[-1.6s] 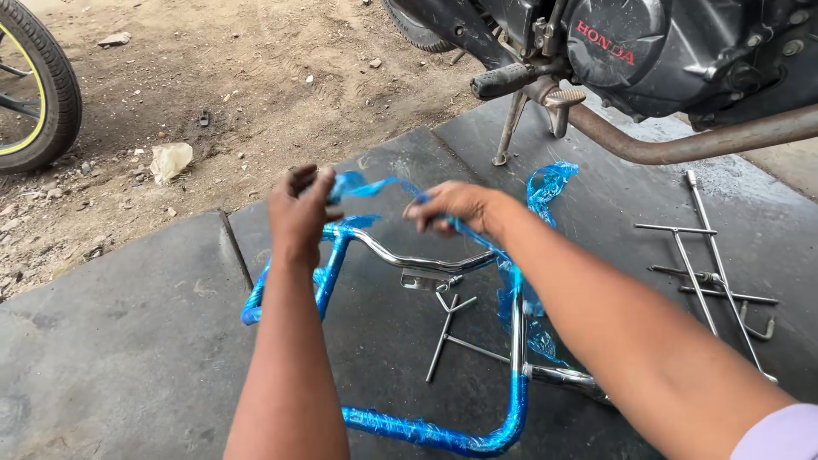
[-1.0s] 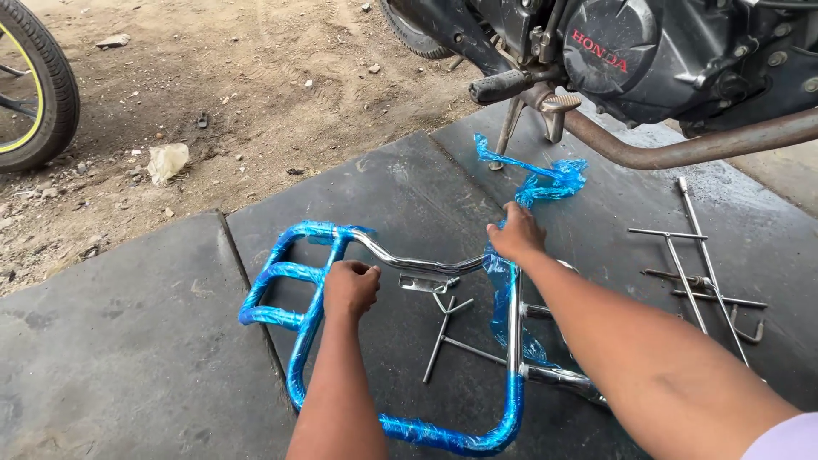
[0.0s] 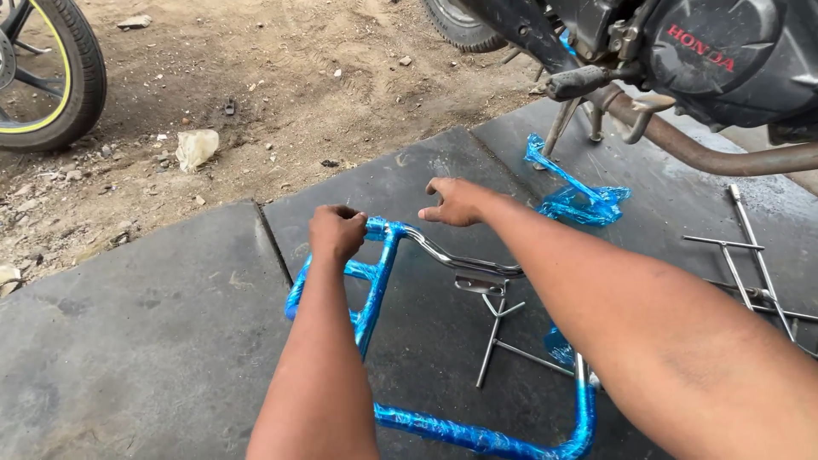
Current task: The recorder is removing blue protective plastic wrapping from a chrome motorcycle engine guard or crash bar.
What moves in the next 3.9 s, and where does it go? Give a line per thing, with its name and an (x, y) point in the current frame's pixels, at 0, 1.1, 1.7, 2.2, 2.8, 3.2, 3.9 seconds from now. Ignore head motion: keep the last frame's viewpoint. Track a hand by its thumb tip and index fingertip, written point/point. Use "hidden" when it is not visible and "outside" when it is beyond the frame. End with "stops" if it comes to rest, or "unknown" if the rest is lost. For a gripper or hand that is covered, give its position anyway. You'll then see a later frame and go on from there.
chrome motorcycle crash bar: (467, 322) (438, 308) (444, 312) (437, 308) (430, 302) (439, 306) (440, 310)
crumpled blue plastic strip: (380, 229) (343, 213) (338, 210) (338, 252) (317, 189) (351, 193) (360, 201)
left hand: (364, 214)/(360, 216) (353, 192)/(352, 189) (345, 225)/(323, 234) (334, 212)/(328, 223) (337, 170)/(331, 158) (313, 222)/(310, 219) (337, 233)/(313, 227)
right hand: (422, 218)/(432, 191) (367, 231)/(362, 218) (363, 212)/(373, 234) (342, 235)/(334, 212) (349, 186)/(352, 196) (355, 211)/(371, 230) (360, 239)/(330, 217)

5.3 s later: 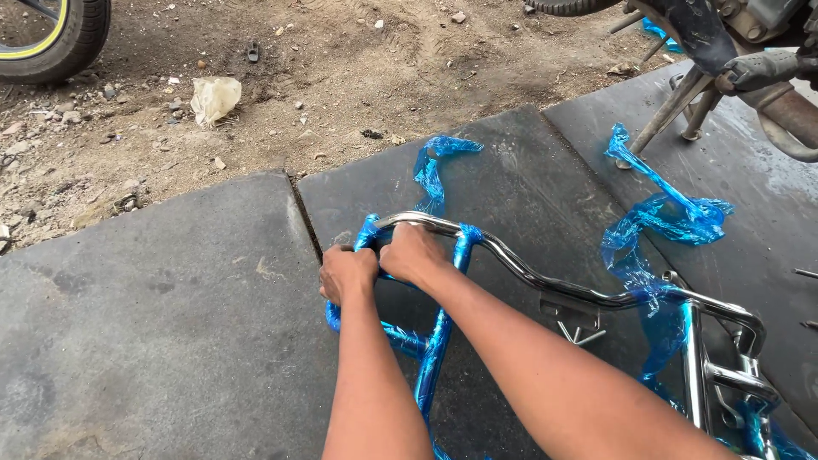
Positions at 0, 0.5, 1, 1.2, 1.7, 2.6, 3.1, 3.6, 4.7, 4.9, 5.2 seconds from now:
crumpled blue plastic strip: (432, 164) (421, 169) (430, 188) (218, 231) (576, 132) (632, 81) stops
narrow blue plastic wrapping strip: hidden hidden hidden hidden (367, 235) (368, 216) (362, 214) (342, 208) (355, 223) (370, 224) (396, 205)
left hand: (360, 256)/(352, 249) (363, 253)/(350, 248) (361, 255)/(348, 254) (365, 252)/(353, 252) (351, 243)/(348, 238) (362, 223)/(351, 208) (356, 224)/(364, 229) (336, 219)/(333, 215) (329, 227)/(329, 222) (352, 216)/(364, 233) (387, 251)/(364, 256)
right hand: (391, 250)/(398, 244) (381, 255)/(384, 253) (368, 249)/(384, 258) (184, 208)/(251, 254) (471, 194)/(492, 169) (427, 229)/(446, 233) (426, 230)/(446, 233) (426, 232)/(444, 227) (428, 237)/(441, 232) (428, 236)/(440, 231) (429, 245)/(438, 238)

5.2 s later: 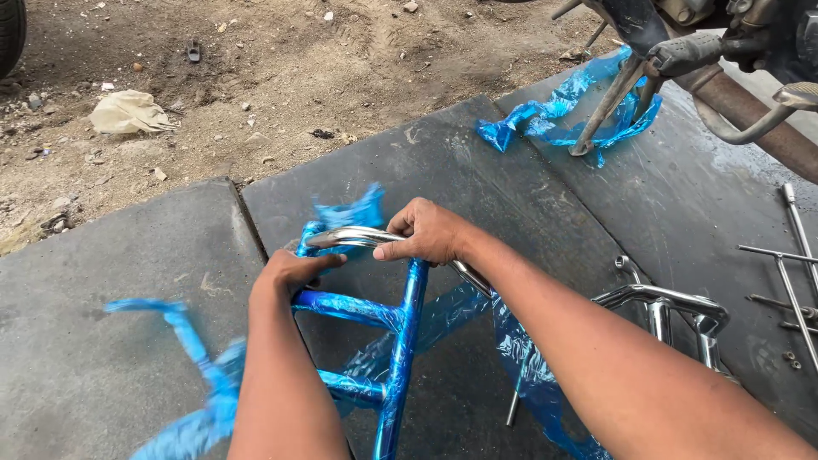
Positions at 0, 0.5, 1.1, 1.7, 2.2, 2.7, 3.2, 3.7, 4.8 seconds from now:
chrome motorcycle crash bar: (498, 358) (495, 358) (501, 362) (513, 368) (513, 368) (510, 365) (507, 365) (510, 368) (513, 375)
long wide blue plastic strip: (409, 335) (409, 335) (409, 335) (409, 335) (409, 335) (409, 335) (409, 335) (409, 335) (473, 342)
narrow blue plastic wrapping strip: (348, 215) (316, 243) (293, 247) (323, 259) (318, 255) (333, 263) (333, 269) (333, 268) (321, 258)
left hand: (340, 264)/(318, 270) (327, 255)/(300, 258) (270, 245)/(255, 243) (322, 274)/(323, 233) (301, 240)/(309, 235) (318, 264)/(304, 249) (331, 282)/(314, 273) (331, 278)/(311, 272) (329, 281)/(314, 283)
right hand: (376, 260)/(388, 251) (375, 259)/(389, 249) (378, 262)/(391, 251) (388, 275)/(400, 269) (393, 269)/(401, 256) (392, 266)/(401, 254) (390, 271)/(409, 269) (347, 127)/(350, 79) (458, 282)/(437, 275)

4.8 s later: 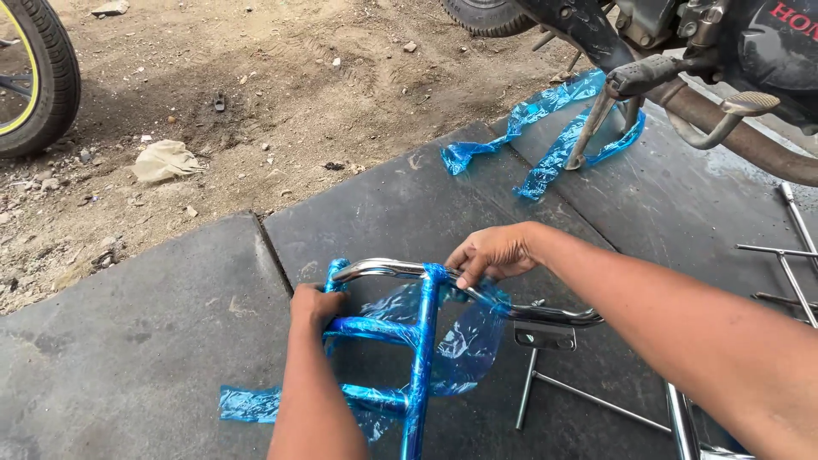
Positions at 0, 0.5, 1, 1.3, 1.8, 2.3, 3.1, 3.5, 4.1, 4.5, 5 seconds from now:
chrome motorcycle crash bar: (524, 377) (525, 392) (551, 398) (551, 398) (539, 386) (533, 384) (528, 375) (529, 378) (523, 377) (521, 374) (534, 379)
long wide blue plastic strip: (467, 335) (512, 130) (552, 214) (316, 138) (67, 444) (67, 444) (67, 444) (67, 444) hidden hidden hidden
narrow blue plastic wrapping strip: (336, 275) (338, 289) (352, 309) (352, 309) (346, 283) (343, 262) (339, 261) (352, 260) (359, 250) (339, 254) (340, 275)
left hand: (345, 297)/(331, 299) (346, 300)/(326, 285) (392, 171)/(413, 147) (286, 160)/(194, 126) (335, 292)/(325, 275) (352, 286)/(343, 270) (367, 285)/(364, 276) (364, 291)/(361, 278) (356, 290)/(341, 260) (337, 273)/(342, 263) (324, 298)/(320, 297)
right hand: (460, 287)/(442, 283) (544, 103)/(535, 91) unknown

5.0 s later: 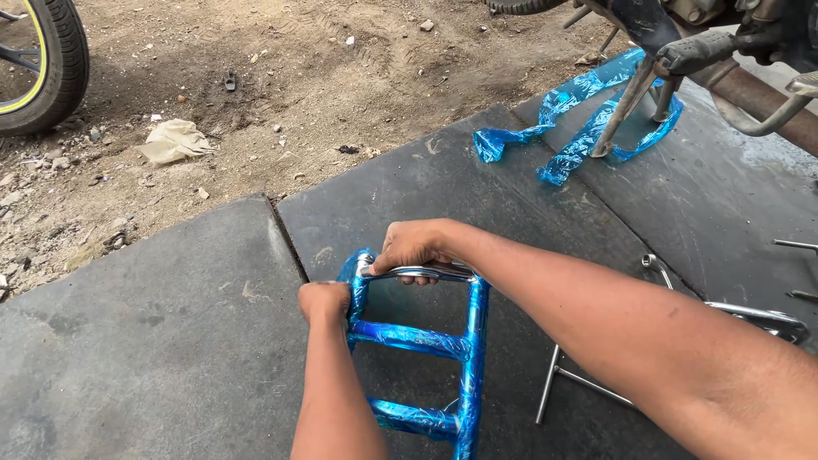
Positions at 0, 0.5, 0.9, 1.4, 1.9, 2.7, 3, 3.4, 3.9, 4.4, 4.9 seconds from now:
chrome motorcycle crash bar: (562, 381) (565, 383) (561, 375) (582, 376) (571, 373) (574, 369) (574, 370) (572, 373) (577, 372) (572, 374) (579, 382)
narrow blue plastic wrapping strip: (354, 268) (353, 288) (349, 265) (351, 265) (358, 260) (359, 264) (368, 265) (359, 274) (388, 270) (333, 231) (303, 274)
left hand: (337, 292)/(332, 291) (368, 274)/(374, 301) (346, 264)/(355, 283) (364, 282)/(372, 280) (394, 289)/(369, 282) (401, 289)/(374, 265) (377, 274)/(371, 275) (361, 272)/(368, 276) (339, 262)/(368, 271) (374, 275)/(367, 277) (338, 281)/(331, 282)
right hand: (370, 273)/(396, 278) (381, 268)/(395, 262) (384, 290)/(376, 262) (384, 275)/(382, 267) (423, 274)/(418, 260) (431, 268)/(427, 263) (429, 270)/(426, 264) (394, 287)/(377, 260) (369, 243)/(375, 245) (329, 153)/(306, 142) (397, 261)/(414, 271)

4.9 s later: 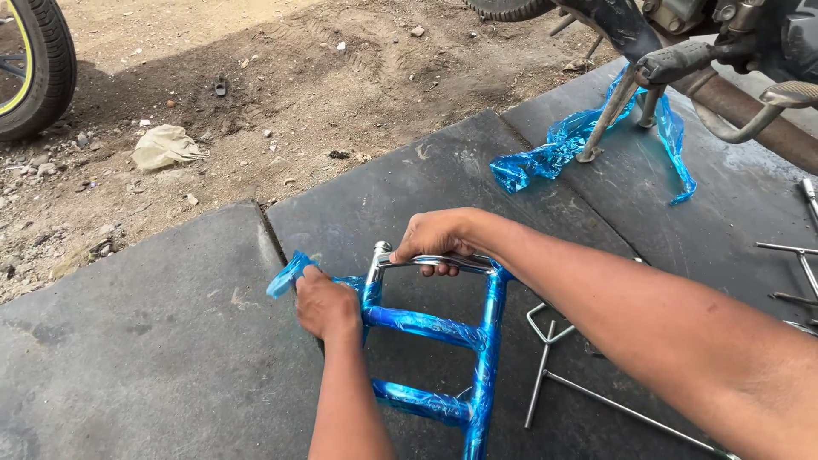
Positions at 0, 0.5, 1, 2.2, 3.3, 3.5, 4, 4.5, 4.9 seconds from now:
chrome motorcycle crash bar: (569, 381) (569, 383) (573, 384) (572, 375) (575, 340) (578, 334) (554, 331) (558, 336) (566, 349)
narrow blue plastic wrapping strip: (297, 273) (380, 292) (364, 331) (316, 242) (271, 363) (316, 377) outside (328, 440) (388, 404)
left hand: (331, 280)/(324, 282) (367, 274)/(373, 284) (349, 259)/(376, 265) (325, 253)/(377, 265) (327, 254)/(333, 253) (343, 277)/(400, 278) (360, 302)/(388, 332) (399, 332)/(396, 339) (386, 334)/(388, 324)
right hand: (390, 260)/(407, 271) (390, 269)/(397, 259) (384, 292)/(374, 272) (321, 161)/(320, 124) (457, 245)/(444, 242) (462, 231)/(451, 229) (436, 231)/(429, 210) (417, 234)/(413, 207) (381, 293)/(384, 289)

